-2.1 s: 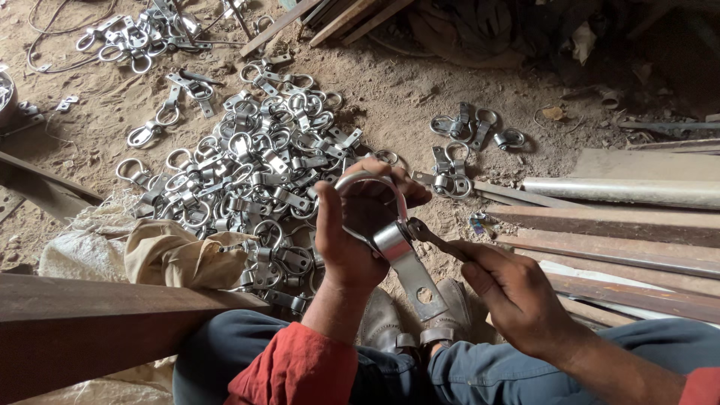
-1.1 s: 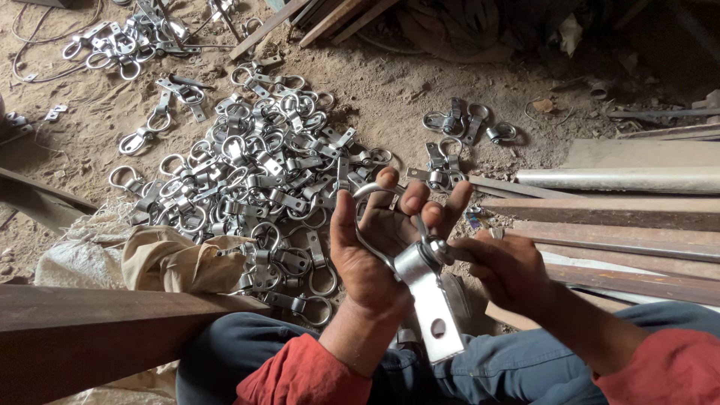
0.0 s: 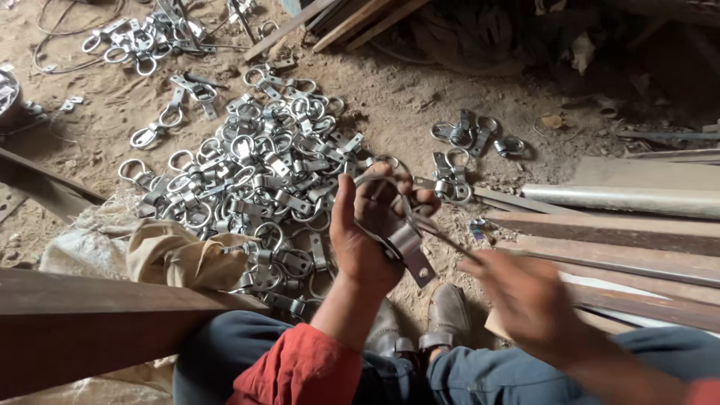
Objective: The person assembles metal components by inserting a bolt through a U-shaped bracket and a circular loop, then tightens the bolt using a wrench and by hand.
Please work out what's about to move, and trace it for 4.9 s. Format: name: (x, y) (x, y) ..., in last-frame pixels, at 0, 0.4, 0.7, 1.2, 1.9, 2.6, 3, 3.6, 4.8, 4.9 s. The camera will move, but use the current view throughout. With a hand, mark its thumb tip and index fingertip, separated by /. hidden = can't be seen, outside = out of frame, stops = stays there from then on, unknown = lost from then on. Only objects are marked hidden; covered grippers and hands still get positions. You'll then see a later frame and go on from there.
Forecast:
silver metal loop and bracket assembly: (402, 235) (400, 238) (398, 245) (400, 242) (404, 232) (406, 239) (416, 243) (424, 227) (394, 230) (394, 233)
open-ended steel wrench: (461, 252) (450, 265) (497, 257) (479, 260) (530, 247) (481, 233) (495, 223) (524, 214) (512, 290) (484, 258)
left hand: (340, 174)/(389, 166) (346, 179)/(398, 174) (340, 176)/(398, 175) (340, 176)/(399, 170) (344, 177)/(390, 173) (340, 175)/(399, 167) (402, 197)/(439, 184) (418, 214)/(448, 196) (375, 186)/(417, 179) (359, 180)/(411, 179)
right hand: (492, 278)/(484, 259) (459, 276)/(457, 266) (478, 270)/(469, 262) (489, 274)/(482, 273) (507, 285)/(492, 276) (476, 249)/(450, 244) (495, 238)/(463, 253) (515, 235)/(497, 263) (495, 282)/(485, 277) (501, 275)/(492, 267)

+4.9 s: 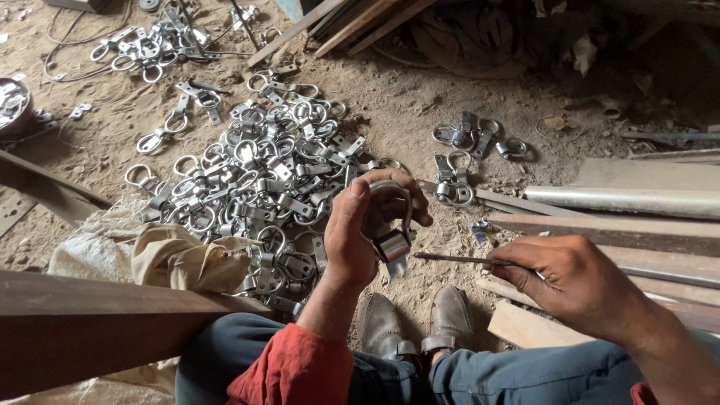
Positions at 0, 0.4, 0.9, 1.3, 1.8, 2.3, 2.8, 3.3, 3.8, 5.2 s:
silver metal loop and bracket assembly: (391, 236) (394, 234) (394, 232) (395, 232) (403, 231) (408, 230) (410, 235) (412, 238) (419, 250) (393, 229)
open-ended steel wrench: (484, 261) (581, 311) (495, 268) (484, 252) (513, 254) (530, 254) (468, 252) (460, 251) (480, 242) (537, 262)
left hand: (356, 183)/(409, 182) (349, 179)/(405, 179) (342, 177)/(394, 172) (345, 177)/(390, 173) (340, 185)/(372, 183) (345, 184)/(369, 187) (338, 185)/(371, 175) (325, 193)/(402, 173) (402, 199)/(440, 187) (337, 184)/(412, 183)
right hand: (501, 278)/(492, 270) (521, 291)/(510, 289) (485, 285)/(484, 286) (477, 268)/(468, 261) (467, 264)/(466, 263) (507, 260)/(494, 244) (467, 257)/(463, 251) (461, 264)/(444, 283) (489, 249)/(478, 274) (514, 282)/(501, 269)

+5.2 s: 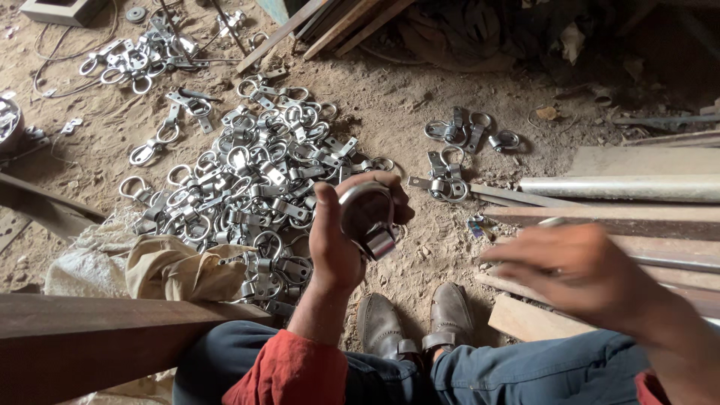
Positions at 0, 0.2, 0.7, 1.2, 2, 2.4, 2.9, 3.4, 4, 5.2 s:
silver metal loop and bracket assembly: (376, 231) (382, 243) (384, 241) (390, 245) (373, 236) (366, 237) (384, 233) (364, 229) (384, 235) (375, 233)
open-ended steel wrench: (523, 256) (519, 302) (524, 280) (510, 259) hidden hidden (540, 240) (450, 249) (446, 250) (443, 254)
left hand: (316, 188)/(393, 183) (305, 176)/(388, 172) (312, 179)/(389, 167) (314, 179)/(400, 170) (306, 177)/(384, 166) (289, 179)/(368, 168) (315, 174)/(384, 162) (287, 180)/(343, 159) (315, 185)/(363, 174) (305, 183)/(368, 176)
right hand: (502, 277)/(489, 264) (524, 290)/(514, 279) (499, 294)/(494, 302) (488, 273)/(496, 287) (567, 315)/(558, 318) (568, 310)/(559, 305) (548, 255)/(543, 238) (467, 268)/(467, 253) (460, 270)/(453, 245) (460, 264)/(449, 254)

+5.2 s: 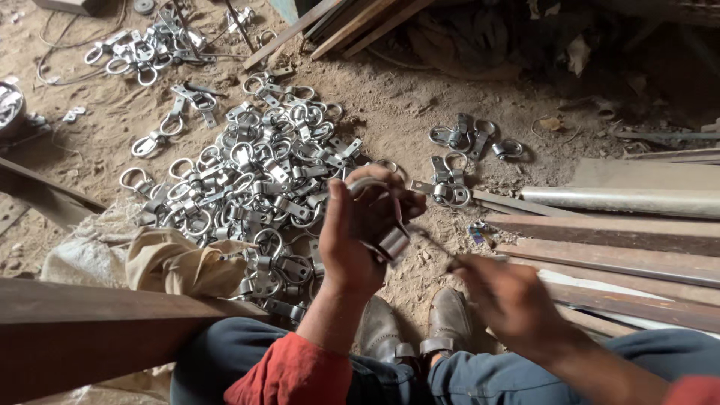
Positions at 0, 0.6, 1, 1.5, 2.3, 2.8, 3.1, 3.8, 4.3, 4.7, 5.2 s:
silver metal loop and bracket assembly: (390, 234) (401, 234) (409, 252) (405, 247) (412, 252) (425, 273) (421, 270) (418, 266) (426, 277) (401, 246) (394, 243)
open-ended steel wrench: (452, 258) (507, 226) (511, 213) (498, 227) (473, 236) (475, 257) (494, 230) (471, 260) (495, 272) (477, 241) (458, 263)
left hand: (322, 181)/(385, 176) (341, 186)/(427, 193) (383, 220)/(443, 209) (365, 196)/(428, 205) (388, 208)/(440, 213) (401, 218)/(457, 226) (397, 226)/(456, 225) (394, 216)/(447, 215) (417, 284)/(457, 237) (377, 209)/(421, 202) (328, 183)/(387, 181)
right hand: (470, 269)/(458, 259) (508, 236)/(494, 263) (509, 231)/(493, 255) (493, 246)/(462, 256) (477, 248)/(457, 275) (478, 253)/(464, 285) (499, 239)/(480, 268) (484, 261)/(475, 293) (519, 242)/(522, 283) (478, 260)/(455, 251) (457, 274)/(445, 252)

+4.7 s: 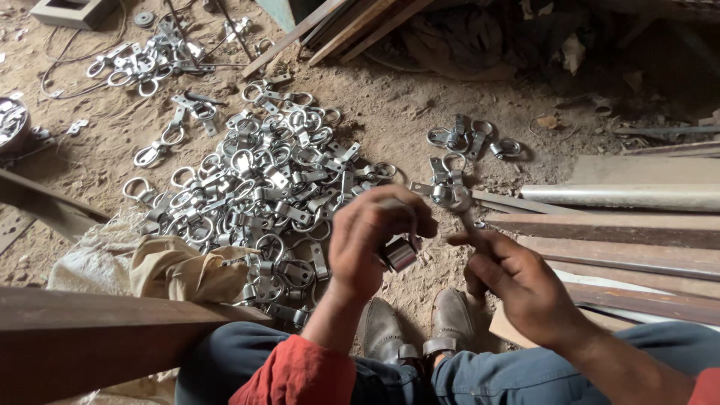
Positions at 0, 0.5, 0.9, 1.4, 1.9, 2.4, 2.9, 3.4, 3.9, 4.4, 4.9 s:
silver metal loop and bracket assembly: (398, 246) (391, 244) (389, 239) (388, 233) (388, 238) (407, 251) (414, 256) (421, 238) (422, 259) (419, 250) (428, 231)
open-ended steel wrench: (475, 240) (456, 262) (466, 252) (451, 265) (516, 238) (494, 217) (453, 268) (503, 217) (496, 221) (479, 230) (485, 223)
left hand: (373, 210)/(417, 202) (325, 186)/(382, 182) (322, 185)/(378, 184) (321, 188)/(370, 176) (321, 187)/(371, 176) (352, 205)/(417, 197) (358, 197)/(429, 209) (396, 222)/(439, 209) (423, 225)/(440, 208) (385, 197)/(429, 197) (396, 198)/(436, 202)
right hand: (476, 259)/(453, 250) (456, 273)/(443, 252) (462, 258)/(439, 253) (473, 288)/(468, 269) (504, 264)/(494, 274) (497, 229)/(487, 254) (456, 267)/(433, 285) (507, 222)/(490, 244) (501, 229)/(475, 251) (484, 244)/(452, 254) (486, 238)/(464, 256)

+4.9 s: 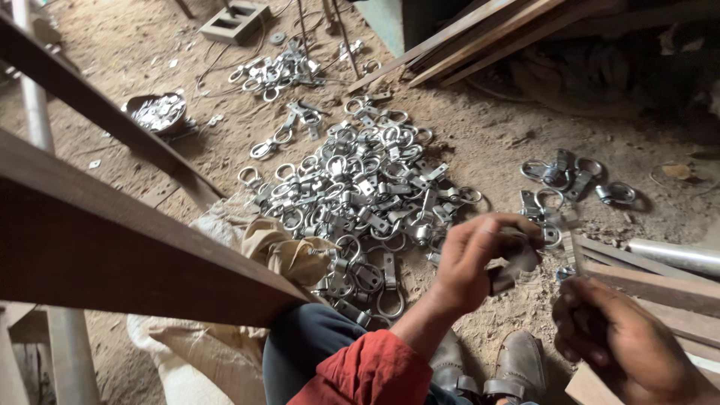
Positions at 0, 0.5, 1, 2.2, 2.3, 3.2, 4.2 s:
silver metal loop and bracket assembly: (514, 260) (502, 248) (498, 247) (477, 237) (481, 237) (484, 260) (465, 252)
open-ended steel wrench: (578, 268) (591, 268) (593, 289) (585, 285) (578, 284) (537, 300) (591, 335)
left hand: (487, 220)/(528, 233) (527, 244)/(533, 233) (552, 264)/(519, 222) (457, 206)/(501, 207) (469, 212)/(506, 211) (444, 191)/(490, 204) (411, 196)/(460, 199)
right hand: (576, 283)/(547, 297) (592, 284)/(566, 299) (587, 309)/(568, 300) (580, 294)/(565, 298) (573, 296)/(563, 304) (531, 318)/(504, 299) (567, 326)/(552, 319)

